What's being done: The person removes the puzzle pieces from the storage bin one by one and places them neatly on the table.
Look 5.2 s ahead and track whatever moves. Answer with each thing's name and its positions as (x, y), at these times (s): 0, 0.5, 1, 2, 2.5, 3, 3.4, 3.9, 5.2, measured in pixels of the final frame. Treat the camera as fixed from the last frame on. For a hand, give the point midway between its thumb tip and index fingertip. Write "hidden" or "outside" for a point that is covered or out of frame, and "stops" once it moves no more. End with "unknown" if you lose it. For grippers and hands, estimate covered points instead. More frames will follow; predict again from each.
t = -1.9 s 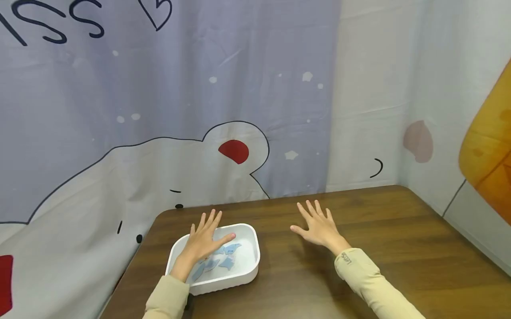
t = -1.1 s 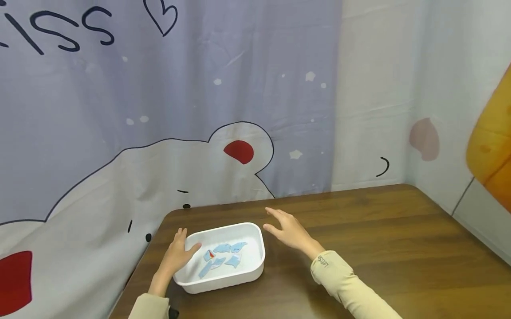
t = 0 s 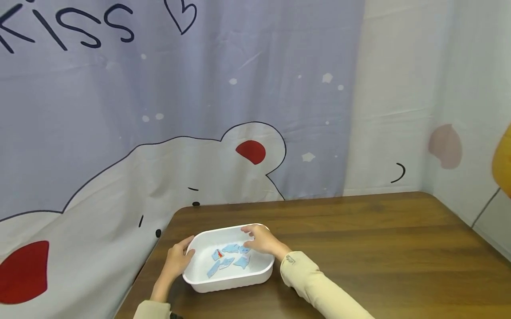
light blue puzzle piece with dark marks: (244, 250) (244, 250) (244, 249) (243, 239) (256, 228) (285, 232) (291, 245) (290, 255) (293, 257)
right hand: (240, 236) (242, 240) (245, 246) (240, 239) (254, 227) (282, 231) (288, 243) (288, 255) (265, 222)

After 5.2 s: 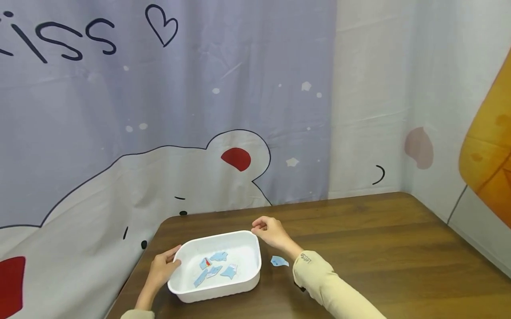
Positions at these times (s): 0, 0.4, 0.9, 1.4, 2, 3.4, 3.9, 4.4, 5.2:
plain light blue puzzle piece: (219, 256) (219, 256) (219, 256) (219, 256) (218, 257) (239, 226) (276, 234) (289, 250) (295, 259)
right hand: (250, 227) (226, 234) (211, 245) (216, 251) (220, 257) (240, 224) (276, 233) (289, 250) (295, 259)

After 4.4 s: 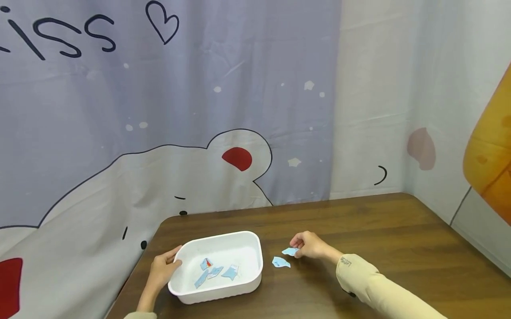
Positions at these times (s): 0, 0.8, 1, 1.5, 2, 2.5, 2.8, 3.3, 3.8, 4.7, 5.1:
plain light blue puzzle piece: (291, 252) (297, 260) stops
right hand: (290, 251) (297, 260) (297, 261) (286, 243) (240, 232) (198, 245) (196, 247) (205, 251) (207, 259) (203, 261) (202, 265)

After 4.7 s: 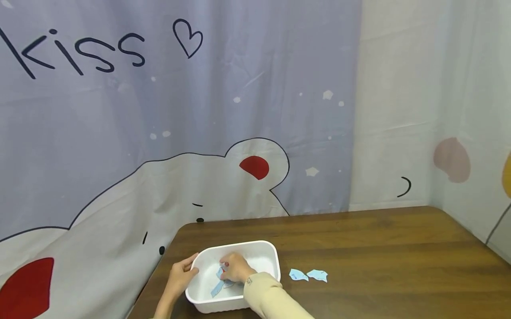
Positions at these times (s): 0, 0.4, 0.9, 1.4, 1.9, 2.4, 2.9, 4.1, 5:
blue puzzle piece with red stripe: (222, 271) (221, 273) (223, 272) (224, 272) (224, 271) (225, 263) (230, 254) (326, 254) (339, 275)
right hand: (219, 268) (219, 273) (221, 271) (222, 270) (223, 268) (224, 262) (228, 252) (323, 251) (335, 271)

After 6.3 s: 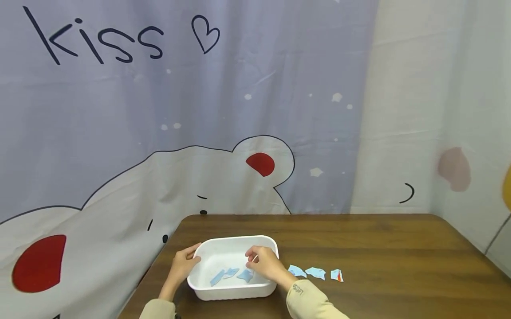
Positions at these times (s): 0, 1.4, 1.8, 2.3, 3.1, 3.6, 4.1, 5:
blue puzzle piece with pale pink corner: (245, 276) (245, 276) (247, 264) (260, 244) (341, 250) (361, 266) (358, 270) (359, 271)
right hand: (244, 259) (244, 272) (244, 262) (256, 244) (337, 250) (357, 263) (355, 268) (321, 245)

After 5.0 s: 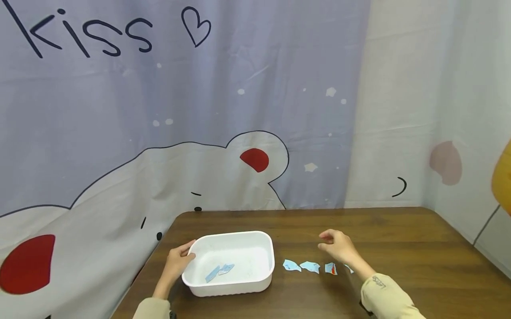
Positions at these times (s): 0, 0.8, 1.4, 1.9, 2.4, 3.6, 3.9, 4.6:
blue puzzle piece with white edge: (226, 269) (226, 269) (226, 269) (226, 269) (226, 269) (258, 236) (296, 240) (354, 247)
right hand: (315, 241) (235, 250) (224, 257) (224, 266) (226, 268) (259, 236) (295, 238) (353, 245)

